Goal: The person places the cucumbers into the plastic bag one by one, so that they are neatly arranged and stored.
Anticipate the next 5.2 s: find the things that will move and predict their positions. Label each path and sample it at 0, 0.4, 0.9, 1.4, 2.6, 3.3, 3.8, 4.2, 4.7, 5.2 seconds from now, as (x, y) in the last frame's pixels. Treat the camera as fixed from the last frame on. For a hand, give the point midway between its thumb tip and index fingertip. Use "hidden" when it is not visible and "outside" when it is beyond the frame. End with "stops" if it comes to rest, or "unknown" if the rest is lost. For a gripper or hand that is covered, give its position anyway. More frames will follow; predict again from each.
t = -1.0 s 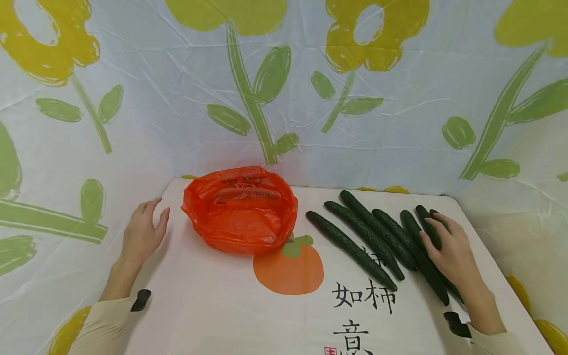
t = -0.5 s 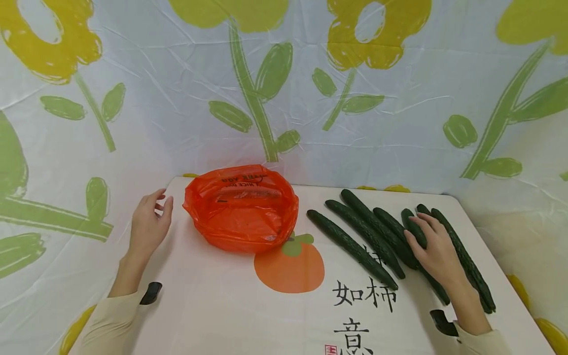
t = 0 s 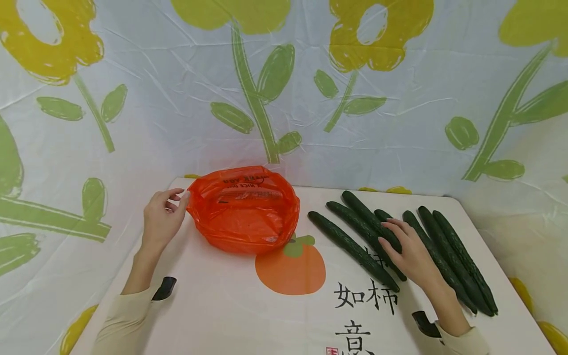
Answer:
red plastic bag: (243, 210) (244, 210) (248, 211) (252, 212) (256, 212) (261, 211) (263, 211) stops
dark green cucumber: (354, 249) (354, 249) (354, 249) (354, 249) (360, 244) (354, 227) (327, 208) (312, 202) (291, 195) (281, 198)
left hand: (185, 193) (194, 204) (200, 211) (204, 211) (208, 208) (214, 206) (217, 206) stops
right hand: (385, 235) (366, 243) (354, 248) (351, 245) (358, 236) (353, 223) (323, 209) (307, 202) (287, 196) (273, 198)

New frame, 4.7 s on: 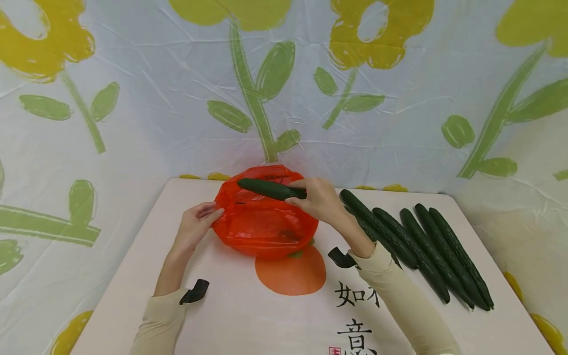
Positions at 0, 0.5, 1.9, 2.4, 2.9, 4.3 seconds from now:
dark green cucumber: (291, 194) (281, 198) (271, 201) (270, 212) (272, 207) (273, 208)
right hand: (287, 195) (273, 198) (256, 204) (264, 213) (263, 205) (274, 208)

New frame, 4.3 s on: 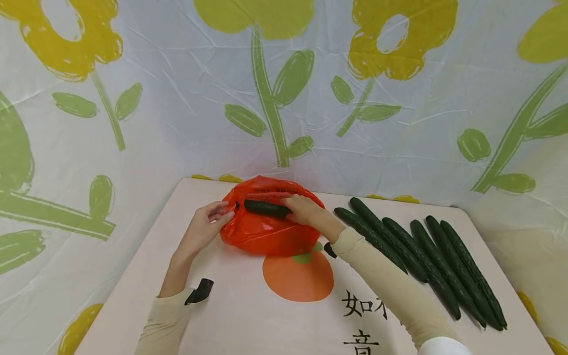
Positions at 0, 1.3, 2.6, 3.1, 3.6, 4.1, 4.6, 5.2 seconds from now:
right hand: (285, 212) (328, 231) (343, 235) (351, 231) (370, 231) (381, 239) (381, 243) (377, 243)

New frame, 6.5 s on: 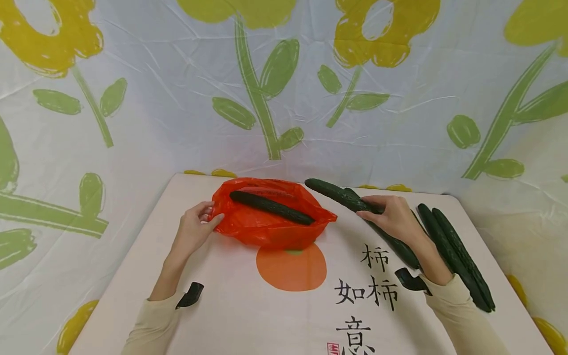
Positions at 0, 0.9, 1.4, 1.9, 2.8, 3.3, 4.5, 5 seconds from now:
dark green cucumber: (361, 205) (317, 201) (290, 202) (278, 204) (273, 206) (273, 212) stops
right hand: (363, 208) (318, 204) (293, 203) (282, 204) (270, 208) (270, 214) (273, 218) (281, 220)

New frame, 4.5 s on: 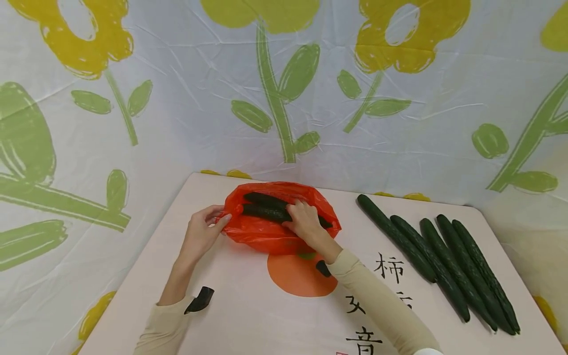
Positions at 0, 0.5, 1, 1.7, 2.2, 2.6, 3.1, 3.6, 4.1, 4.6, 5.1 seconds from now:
right hand: (287, 220) (295, 223) (304, 232) (324, 224) (345, 214) (364, 213) (383, 218) (389, 225) (390, 226) (388, 228) (385, 230)

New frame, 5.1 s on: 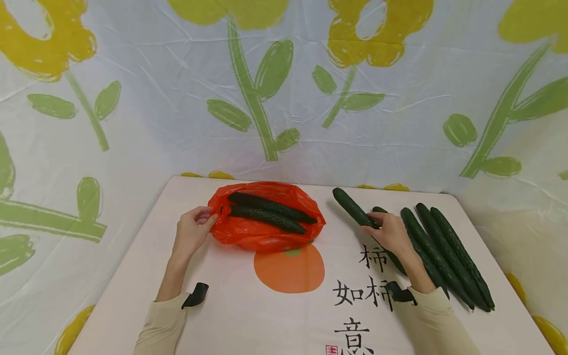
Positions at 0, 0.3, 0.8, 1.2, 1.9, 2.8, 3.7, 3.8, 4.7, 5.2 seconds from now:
dark green cucumber: (374, 229) (370, 226) (359, 220) (345, 215) (315, 212) (279, 216) (269, 224) (269, 225) (266, 229) (264, 230)
left hand: (215, 214) (215, 213) (214, 213) (214, 213) (215, 211) (215, 207) (214, 203) (213, 203) (268, 248) (265, 253)
right hand: (367, 222) (363, 221) (350, 218) (336, 215) (303, 213) (266, 217) (251, 224) (252, 225) (248, 228) (248, 230)

